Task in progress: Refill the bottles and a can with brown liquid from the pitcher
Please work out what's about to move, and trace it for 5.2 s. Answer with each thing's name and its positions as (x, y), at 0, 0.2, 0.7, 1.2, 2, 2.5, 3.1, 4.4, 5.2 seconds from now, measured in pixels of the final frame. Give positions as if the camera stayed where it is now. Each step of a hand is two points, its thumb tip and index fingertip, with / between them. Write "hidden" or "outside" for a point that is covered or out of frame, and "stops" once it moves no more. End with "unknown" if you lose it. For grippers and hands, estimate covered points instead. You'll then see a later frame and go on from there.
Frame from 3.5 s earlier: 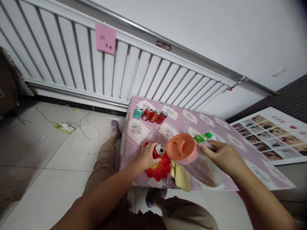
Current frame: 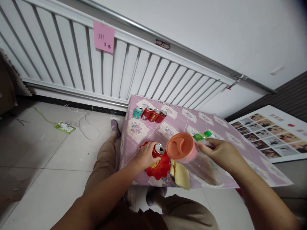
right hand: (194, 143)/(202, 151) (193, 143)/(203, 151) (192, 141)/(206, 151) stops

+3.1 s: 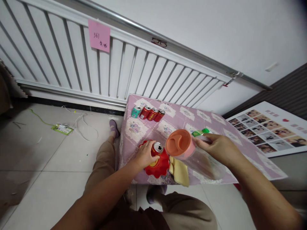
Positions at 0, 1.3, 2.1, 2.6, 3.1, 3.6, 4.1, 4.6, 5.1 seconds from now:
clear pitcher with orange lid: (192, 154) (193, 154) (192, 154) (189, 157) (188, 156) (190, 149) (183, 132) (177, 130) (177, 131)
right hand: (190, 138)/(207, 147) (190, 137)/(207, 147) (190, 138)/(206, 147) (190, 141)/(199, 150) (194, 142)/(201, 151) (203, 138)/(207, 147) (201, 131)/(197, 140) (192, 134)/(186, 138) (188, 161)/(187, 159)

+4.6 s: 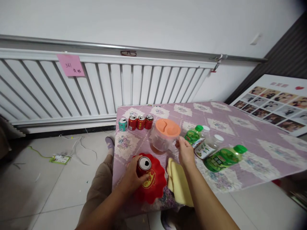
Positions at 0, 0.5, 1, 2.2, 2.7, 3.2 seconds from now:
yellow cloth: (180, 183) (180, 183) (178, 176) (167, 170) (146, 166) (143, 169)
right hand: (180, 137)/(177, 142) (185, 170)/(185, 166) (171, 177)/(174, 169) (169, 171)/(166, 156) (146, 173)/(142, 154) (149, 171)/(140, 163)

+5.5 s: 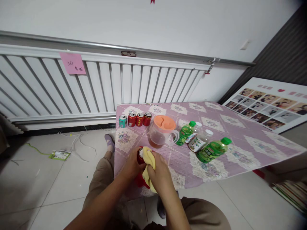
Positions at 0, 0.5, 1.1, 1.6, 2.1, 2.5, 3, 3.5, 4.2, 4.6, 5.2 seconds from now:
open red and gold can: (141, 157) (139, 157) (138, 156) (138, 155) (140, 154) (141, 156) (143, 151) (149, 149) (154, 150) (153, 154) (147, 148)
yellow cloth: (149, 166) (149, 165) (146, 169) (147, 168) (141, 167) (156, 171) (153, 161) (163, 157) (164, 158) (164, 159) (157, 158)
left hand: (146, 163)/(143, 148) (139, 164)/(143, 149) (142, 163)/(141, 148) (141, 161)/(140, 146) (142, 159)/(141, 148) (143, 163)/(142, 146) (147, 158)/(148, 143) (151, 155)/(150, 138) (154, 154)/(150, 142) (155, 159)/(152, 142) (152, 154)/(145, 139)
right hand: (153, 165)/(149, 151) (152, 163)/(147, 151) (148, 168)/(144, 154) (150, 167)/(145, 153) (145, 172)/(139, 156) (157, 170)/(154, 156) (155, 161)/(154, 146) (162, 153)/(161, 142) (163, 152)/(163, 143) (162, 152)/(160, 142) (157, 157)/(160, 145)

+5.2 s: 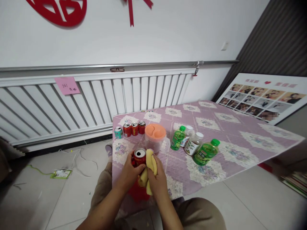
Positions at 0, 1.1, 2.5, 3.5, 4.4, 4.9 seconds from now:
yellow cloth: (149, 169) (150, 166) (169, 178) (170, 182) (169, 179) (169, 179)
left hand: (144, 165)/(138, 150) (144, 164)/(140, 153) (138, 164)/(133, 152) stops
right hand: (149, 167)/(152, 154) (152, 175)/(148, 158) (171, 189)/(172, 176) (171, 204)/(164, 188) (166, 196)/(161, 183) (164, 184)/(160, 174)

